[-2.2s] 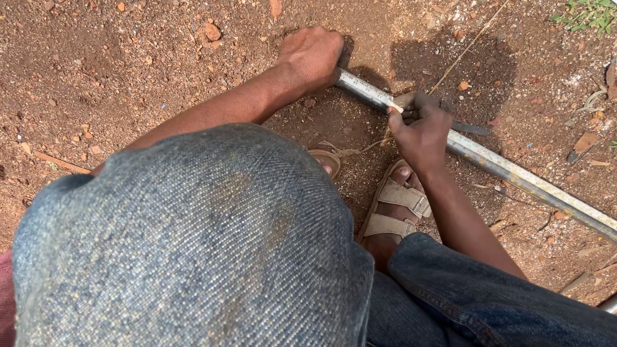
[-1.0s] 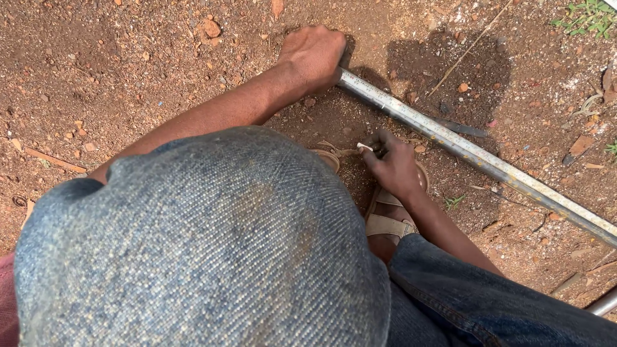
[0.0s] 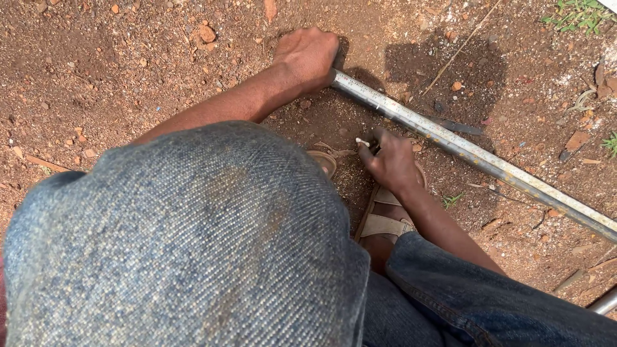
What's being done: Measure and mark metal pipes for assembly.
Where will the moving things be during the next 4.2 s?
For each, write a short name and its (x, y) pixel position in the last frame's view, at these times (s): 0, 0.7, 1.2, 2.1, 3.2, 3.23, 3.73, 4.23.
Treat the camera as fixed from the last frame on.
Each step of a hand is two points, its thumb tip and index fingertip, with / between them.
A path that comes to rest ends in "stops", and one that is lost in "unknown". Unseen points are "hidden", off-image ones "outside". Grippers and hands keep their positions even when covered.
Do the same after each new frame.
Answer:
bent metal pipe: (477, 161) (481, 168) (476, 160) (483, 164) (472, 157) (472, 157) (495, 166) outside
short measuring tape strip: (474, 150) (474, 56) hidden hidden hidden hidden hidden hidden
small white chalk piece: (362, 143) (388, 115) (384, 103) (382, 97) (379, 114) (378, 114) (405, 155) hidden
left hand: (328, 72)/(326, 68) (329, 56)/(328, 38) (335, 84)/(325, 70) (337, 84)/(326, 72) (337, 84)/(327, 71) (337, 84)/(327, 71) (341, 92)/(331, 75) (355, 137)/(373, 114)
right hand: (368, 140)/(374, 139) (391, 113)/(396, 113) (392, 106)/(393, 105) (394, 99)/(394, 101) (379, 113)/(388, 115) (378, 113)/(386, 116) (402, 145)/(397, 150) (447, 227)/(444, 243)

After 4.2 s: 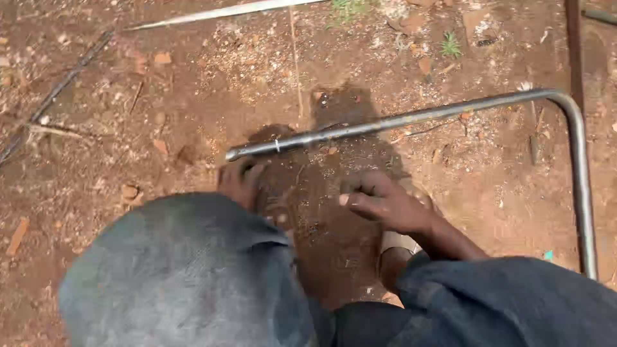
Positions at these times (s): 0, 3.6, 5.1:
bent metal pipe: (501, 100) outside (607, 110)
left hand: (261, 182)/(258, 159) outside (355, 96)/(340, 83)
right hand: (342, 193)/(355, 205) outside (572, 205)/(585, 199)

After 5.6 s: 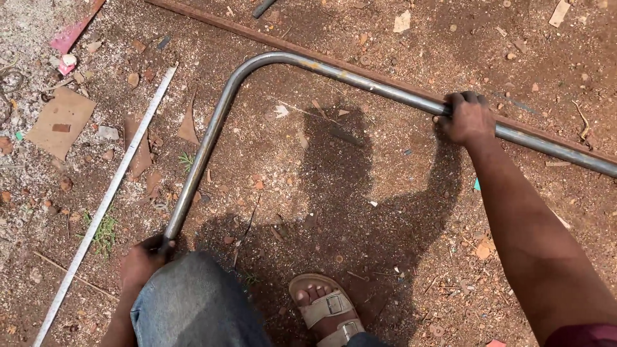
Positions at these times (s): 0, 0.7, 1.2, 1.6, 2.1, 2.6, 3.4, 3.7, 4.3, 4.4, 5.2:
bent metal pipe: (313, 66) (112, 330) stops
short measuring tape strip: hidden hidden outside outside (122, 300) (150, 281) (158, 277) (151, 282) (137, 303) (120, 313) (112, 332)
small white chalk piece: hidden hidden hidden hidden hidden hidden hidden hidden hidden (176, 235) outside
left hand: (174, 245)/(167, 241) outside outside outside outside outside outside outside outside outside outside
right hand: (436, 122)/(449, 100) (301, 183)/(298, 176) outside (58, 294)/(70, 294) (132, 275)/(123, 266) (146, 264)/(150, 260) (181, 212)/(182, 206) (183, 208)/(185, 202) (165, 206)/(171, 200) (161, 228)/(160, 223) outside

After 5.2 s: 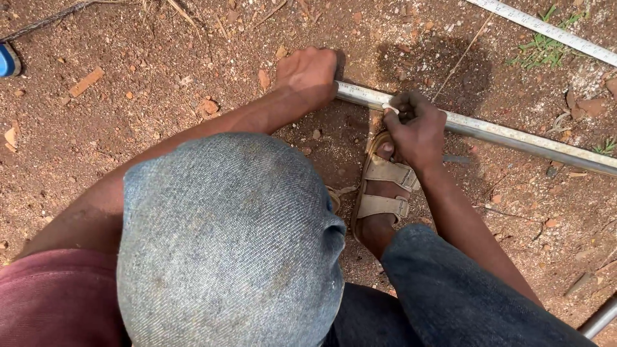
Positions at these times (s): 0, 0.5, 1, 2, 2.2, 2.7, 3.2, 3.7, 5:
bent metal pipe: (487, 136) (487, 136) (487, 136) (487, 136) (487, 136) (487, 136) (482, 131) (474, 129) (484, 129)
short measuring tape strip: (477, 125) (480, 125) (479, 124) (506, 129) (491, 126) (490, 123) hidden hidden hidden
small white chalk piece: (390, 108) (390, 108) (383, 116) (381, 133) (378, 133) (391, 122) (387, 99) (383, 101) (383, 92)
left hand: (325, 80)/(322, 78) (328, 82)/(325, 78) (327, 82)/(324, 77) (318, 82)/(312, 83) (319, 81)/(315, 82) (331, 84)/(329, 71) (330, 88)/(326, 53) (326, 90)/(324, 78) (323, 91)/(323, 76)
right hand: (388, 113)/(393, 105) (388, 109)/(394, 107) (384, 116)/(388, 114) (377, 134)/(376, 123) (380, 135)/(379, 126) (394, 124)/(394, 118) (396, 100)/(395, 94) (391, 101)/(391, 98) (393, 92)/(393, 92)

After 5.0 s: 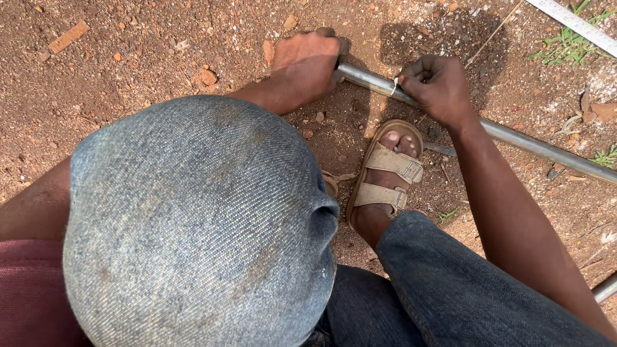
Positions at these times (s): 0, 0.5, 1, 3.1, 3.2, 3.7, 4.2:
small white chalk piece: (396, 81) (396, 95) (421, 122) hidden hidden hidden hidden
left hand: (334, 75)/(335, 58) (334, 74)/(335, 57) (352, 81)/(357, 51) unknown
right hand: (407, 82)/(406, 82) (398, 95)/(402, 95) (426, 126)/(422, 124) unknown

